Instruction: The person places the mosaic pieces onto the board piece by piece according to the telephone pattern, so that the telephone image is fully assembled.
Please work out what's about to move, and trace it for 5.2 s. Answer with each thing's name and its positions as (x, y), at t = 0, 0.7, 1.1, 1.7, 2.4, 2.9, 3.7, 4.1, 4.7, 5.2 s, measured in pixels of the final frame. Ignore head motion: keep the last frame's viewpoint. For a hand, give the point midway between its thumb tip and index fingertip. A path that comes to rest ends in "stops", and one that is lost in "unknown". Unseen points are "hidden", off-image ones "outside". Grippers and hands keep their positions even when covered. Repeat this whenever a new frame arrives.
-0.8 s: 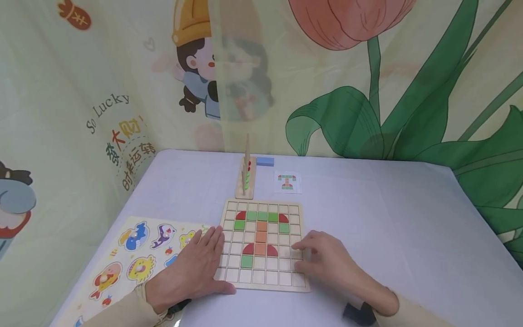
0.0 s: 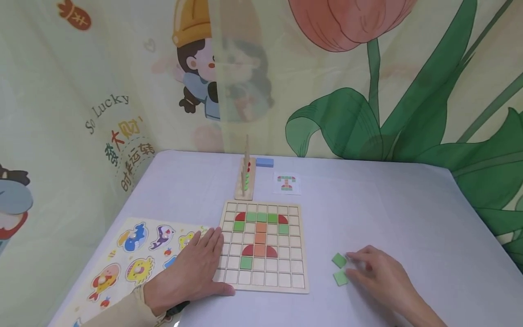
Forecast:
green square mosaic tile: (339, 261) (334, 259) (330, 258) (276, 255) (259, 263) stops
green square mosaic tile: (341, 278) (341, 278) (341, 278) hidden hidden hidden hidden hidden (340, 272) (334, 269)
right hand: (345, 267) (332, 263) (326, 260) (273, 258) (257, 266) (254, 267) (275, 260) (319, 267) (337, 275) (330, 271)

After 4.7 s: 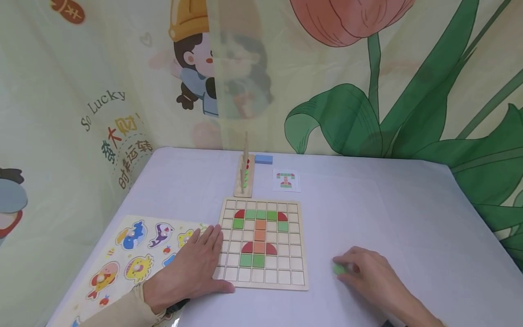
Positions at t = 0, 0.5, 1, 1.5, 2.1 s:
green square mosaic tile: (339, 269) (333, 266) (293, 254) (274, 261) hidden
right hand: (336, 272) (329, 268) (289, 258) (270, 263) unknown

